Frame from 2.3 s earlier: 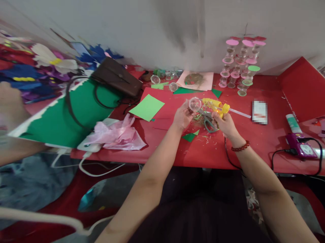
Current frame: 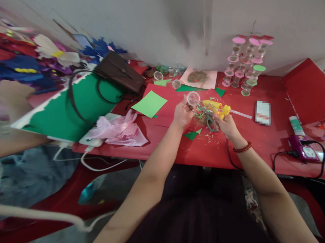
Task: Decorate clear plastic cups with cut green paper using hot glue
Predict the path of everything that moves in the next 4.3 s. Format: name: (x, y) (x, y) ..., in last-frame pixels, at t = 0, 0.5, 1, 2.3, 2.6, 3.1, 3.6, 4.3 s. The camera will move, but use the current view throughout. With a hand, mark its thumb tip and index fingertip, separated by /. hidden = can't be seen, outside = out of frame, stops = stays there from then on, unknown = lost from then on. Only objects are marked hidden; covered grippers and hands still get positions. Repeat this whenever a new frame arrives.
clear plastic cup: (193, 100) (192, 99) (192, 99) (195, 100) (196, 100) (198, 101) (200, 103) (200, 105)
left hand: (185, 93)/(191, 97) (186, 94)/(190, 98) (185, 95)/(189, 98) (189, 97)/(188, 101) (192, 96)/(188, 103) (193, 96)/(191, 103) (195, 98)/(195, 103) (197, 98)/(196, 104)
right hand: (211, 112)/(215, 121) (210, 113)/(215, 123) (209, 114)/(214, 124) (207, 116)/(207, 120) (206, 117)/(206, 119) (207, 115)/(211, 121) (208, 114)/(210, 118) (209, 112)/(215, 121)

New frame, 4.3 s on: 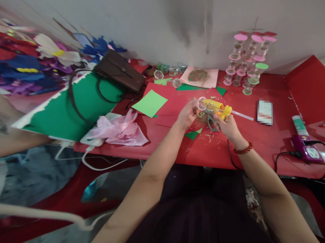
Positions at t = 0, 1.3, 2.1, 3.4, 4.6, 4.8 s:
clear plastic cup: (201, 104) (201, 105) (202, 105) (200, 104) (188, 95) (178, 92)
yellow hot glue gun: (219, 108) (220, 107) (221, 106) (220, 107) (239, 115) (242, 116)
left hand: (197, 97)/(197, 103) (196, 99)/(198, 103) (196, 100)/(200, 102) (195, 98)/(197, 103) (180, 91)/(183, 100) (170, 90)/(176, 94)
right hand: (210, 112)/(216, 121) (212, 111)/(216, 120) (215, 110)/(217, 119) (214, 111)/(217, 120) (224, 105)/(221, 105) (203, 104)/(203, 105)

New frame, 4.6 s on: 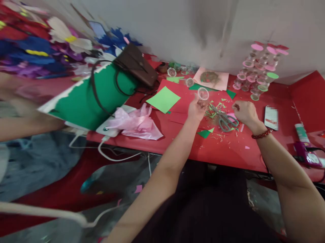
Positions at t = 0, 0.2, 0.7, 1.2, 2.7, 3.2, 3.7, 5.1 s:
clear plastic cup: (203, 95) (193, 91) (152, 85) (159, 86) (209, 105) (210, 105) (210, 107) (209, 110)
light green paper sheet: (164, 99) (164, 99) (164, 99) (174, 70) (212, 92) stops
left hand: (195, 91)/(198, 100) (186, 89)/(192, 94) (143, 88)/(151, 87) (151, 88)/(156, 85) (209, 107)/(207, 97) (210, 107)/(209, 98) unknown
right hand: (234, 108)/(231, 108) (216, 105)/(214, 106) (169, 103)/(178, 93) (184, 87)/(184, 89) (207, 112)/(209, 102) (207, 110)/(209, 102) (208, 110)/(211, 103) (216, 108)/(217, 107)

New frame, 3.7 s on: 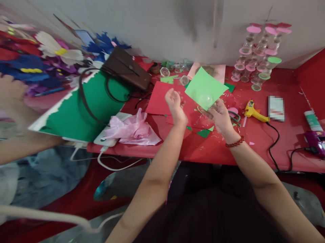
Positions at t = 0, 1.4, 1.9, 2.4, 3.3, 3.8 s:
clear plastic cup: (207, 103) (206, 107) (211, 108) stops
light green paper sheet: (206, 88) (209, 89) (215, 90) (216, 89) (220, 93) (221, 94)
right hand: (206, 107)/(209, 99) (214, 104)/(215, 103) (216, 103)/(218, 104) (226, 96)/(228, 95) (215, 105)/(220, 101) (216, 105)/(219, 102)

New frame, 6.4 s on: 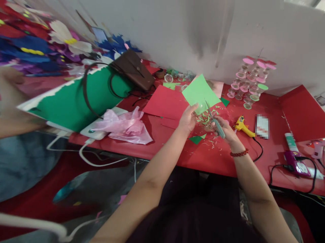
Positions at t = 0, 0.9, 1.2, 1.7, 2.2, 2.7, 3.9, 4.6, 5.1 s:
light green paper sheet: (201, 94) (201, 94) (203, 94) (206, 96) (207, 98) (212, 103) (217, 104) (215, 106) (215, 113)
gray-green scissors: (215, 121) (215, 121) (217, 121) (217, 120) (220, 120) (221, 122) (222, 121) (222, 123) (218, 122)
left hand: (199, 103)/(197, 103) (199, 103)/(196, 103) (201, 104)/(199, 105) (202, 104)/(200, 105) (204, 107)/(202, 105) (206, 113)/(205, 112) (205, 111)/(200, 109) (204, 114)/(200, 111) (202, 110)/(199, 108)
right hand: (210, 125)/(210, 119) (208, 127)/(210, 120) (211, 122)/(212, 120) (210, 124)/(212, 120) (213, 123)/(214, 121) (216, 126)/(215, 123) (215, 125)/(216, 122) (216, 127)/(214, 122) (211, 121)/(213, 121)

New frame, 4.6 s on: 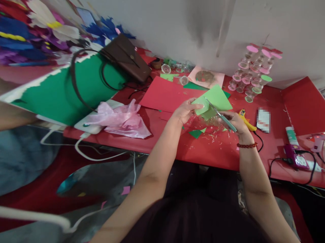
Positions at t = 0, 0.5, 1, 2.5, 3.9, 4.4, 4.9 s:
clear plastic cup: (201, 106) (198, 106) (205, 107) (211, 111) (211, 113) (211, 115) (209, 110)
light green paper sheet: (216, 99) (216, 106) stops
gray-green scissors: (222, 117) (219, 116) (215, 117) (219, 124) stops
left hand: (204, 107)/(200, 104) (202, 103)/(198, 101) (207, 105)/(202, 103) (208, 111)/(209, 110) (208, 110)/(207, 109) (208, 113)/(207, 113) (205, 107)/(203, 108)
right hand: (216, 121)/(215, 116) (211, 115)/(213, 114) (215, 119)/(215, 116) (216, 112)/(218, 113) (217, 116)/(214, 115) (216, 115)/(214, 113) (218, 109)/(216, 111)

